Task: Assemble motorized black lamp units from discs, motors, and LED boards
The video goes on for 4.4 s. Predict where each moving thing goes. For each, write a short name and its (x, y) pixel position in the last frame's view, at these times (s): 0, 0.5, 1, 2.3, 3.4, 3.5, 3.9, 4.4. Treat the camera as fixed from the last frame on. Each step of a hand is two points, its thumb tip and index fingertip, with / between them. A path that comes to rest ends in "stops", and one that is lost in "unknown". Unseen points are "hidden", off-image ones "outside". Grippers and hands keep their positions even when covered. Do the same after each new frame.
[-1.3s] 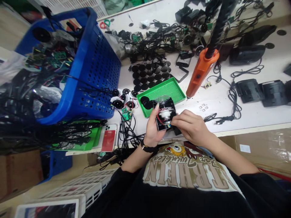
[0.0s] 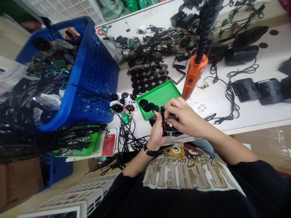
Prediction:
left hand: (157, 109)/(170, 109) (159, 109)/(170, 111) (159, 108)/(166, 108) (167, 124)/(164, 108) (156, 110)/(167, 108) (156, 110)/(167, 108) (154, 109)/(167, 106) (154, 108)/(168, 105)
right hand: (171, 118)/(167, 120) (170, 117)/(166, 121) (174, 119)/(162, 116) (171, 121)/(166, 109) (174, 117)/(176, 121) (174, 117)/(176, 121) (174, 116)/(175, 120) (174, 115)/(176, 118)

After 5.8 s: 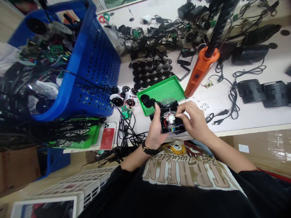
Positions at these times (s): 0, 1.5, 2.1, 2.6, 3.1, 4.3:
left hand: (158, 102)/(172, 102) (164, 103)/(173, 101) (161, 105)/(176, 102) (161, 105)/(174, 109) (165, 104)/(175, 109) (165, 108)/(172, 110)
right hand: (177, 112)/(178, 117) (178, 115)/(182, 111) (176, 109)/(182, 114) (176, 111)/(181, 114) stops

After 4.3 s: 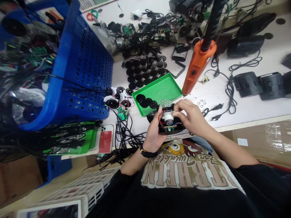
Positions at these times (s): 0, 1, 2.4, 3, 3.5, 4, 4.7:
left hand: (161, 107)/(168, 109) (154, 108)/(168, 108) (160, 105)/(167, 108) (159, 106)/(166, 107) (161, 106)/(169, 107) (165, 112)/(164, 108) (168, 117)/(163, 102)
right hand: (173, 112)/(177, 115) (173, 111)/(177, 115) (173, 111)/(178, 116) (173, 111)/(177, 115) (180, 103)/(178, 102) (171, 112)/(166, 104) (172, 116)/(166, 106)

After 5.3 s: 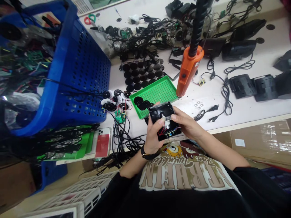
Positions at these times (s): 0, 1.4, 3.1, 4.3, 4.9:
left hand: (163, 117)/(159, 103) (150, 110)/(163, 102) (154, 110)/(159, 102) (163, 113)/(159, 103) (155, 107)/(165, 104)
right hand: (169, 115)/(160, 108) (171, 119)/(171, 106) (171, 117)/(173, 123) (167, 118)/(164, 104) (180, 101)/(160, 109)

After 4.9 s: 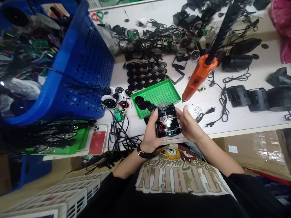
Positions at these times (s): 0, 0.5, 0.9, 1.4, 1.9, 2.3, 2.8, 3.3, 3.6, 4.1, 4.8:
left hand: (158, 107)/(167, 106) (155, 107)/(166, 103) (159, 111)/(162, 104) (154, 113)/(161, 104) (162, 117)/(159, 104) (167, 119)/(160, 104) (165, 122)/(162, 105) (170, 128)/(158, 105) (172, 130)/(158, 108) (172, 130)/(156, 106) (160, 111)/(162, 108)
right hand: (183, 104)/(162, 110) (171, 115)/(164, 110) (170, 119)/(169, 107) (173, 122)/(171, 127) (172, 122)/(171, 127) (181, 115)/(179, 105) (178, 123)/(170, 105) (177, 121)/(169, 107) (178, 121)/(169, 112) (179, 124)/(168, 110) (173, 115)/(166, 110)

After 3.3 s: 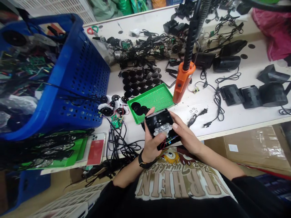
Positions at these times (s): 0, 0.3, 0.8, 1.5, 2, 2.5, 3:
left hand: (164, 132)/(152, 110) (167, 134)/(153, 113) (166, 134)/(150, 111) (155, 116)/(157, 113) (147, 110)/(156, 112) (149, 113)/(157, 114) (153, 122)/(154, 113)
right hand: (172, 125)/(163, 111) (172, 125)/(163, 116) (173, 127)/(162, 114) (168, 119)/(162, 114) (172, 127)/(169, 113) (168, 134)/(167, 117) (169, 136)/(166, 122)

